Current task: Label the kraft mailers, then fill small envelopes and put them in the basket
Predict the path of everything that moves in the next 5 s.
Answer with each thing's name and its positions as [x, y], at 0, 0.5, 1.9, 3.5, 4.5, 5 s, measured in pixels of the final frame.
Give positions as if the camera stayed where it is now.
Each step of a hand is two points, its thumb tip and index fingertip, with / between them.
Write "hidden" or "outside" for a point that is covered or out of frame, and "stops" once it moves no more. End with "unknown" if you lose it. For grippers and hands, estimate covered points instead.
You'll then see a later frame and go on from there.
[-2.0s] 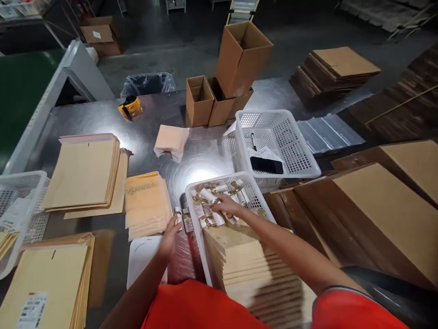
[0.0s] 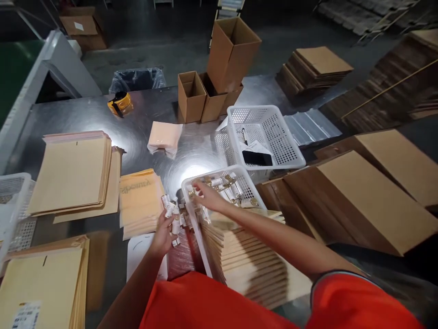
bunch of small white-labelled vials: [212, 194] [205, 196] [172, 213] [175, 222] [177, 224] [174, 218]
left hand: [174, 212]/[170, 208] [174, 216]/[174, 217] [175, 223]/[173, 217] [142, 197]/[133, 189] [180, 211]/[177, 202] [192, 263]/[195, 261]
right hand: [191, 202]/[188, 190] [189, 198]/[188, 193] [218, 187]/[214, 182] [221, 198]/[228, 180] [237, 203]/[236, 202] [223, 185]/[220, 184]

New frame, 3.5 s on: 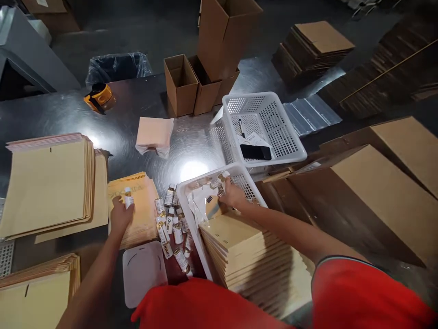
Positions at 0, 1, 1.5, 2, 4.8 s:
left hand: [134, 205]/[124, 197] [177, 219]/[173, 208] [193, 270]/[197, 267] [187, 256]/[188, 243] [175, 230]/[169, 214]
right hand: [220, 198]/[226, 177] [238, 205]/[236, 203] [221, 184]/[218, 183] [226, 189]/[225, 183] unknown

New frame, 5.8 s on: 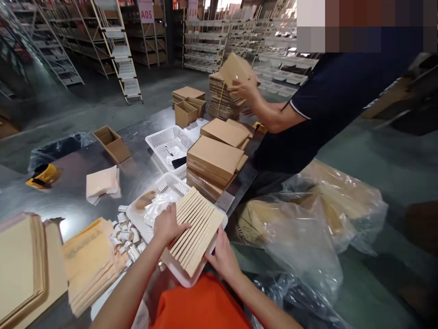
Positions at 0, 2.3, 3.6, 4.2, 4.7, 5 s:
stack of small cream envelopes: [194, 230] [207, 262] [81, 220] [97, 201] [94, 202] [94, 203]
white perforated plastic basket: [177, 224] [187, 202] stops
bunch of cream and pink envelopes: hidden outside [61, 200] [86, 187] [81, 191] [87, 188]
left hand: [188, 223]/[175, 205] outside [56, 215]/[58, 189] [86, 196]/[88, 181] [79, 198]/[82, 183] [84, 199]/[89, 182]
right hand: [207, 248]/[211, 225] [225, 270]/[198, 253] [85, 231]/[71, 224] [97, 205]/[94, 198] [95, 210]/[88, 201] [100, 212]/[89, 201]

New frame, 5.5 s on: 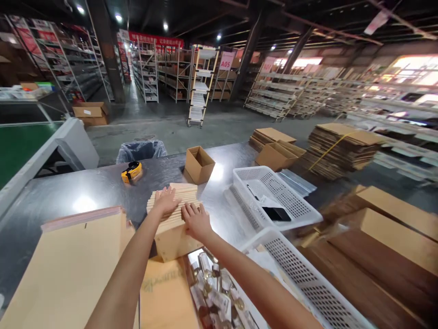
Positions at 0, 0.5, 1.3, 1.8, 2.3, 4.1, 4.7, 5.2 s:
white perforated plastic basket: [291, 281] outside outside outside stops
left hand: [180, 199]/[176, 190] [185, 256]/[197, 244] outside outside outside outside outside outside
right hand: [185, 228]/[180, 206] outside outside outside/[277, 322] [273, 295]/[257, 261] outside outside unknown

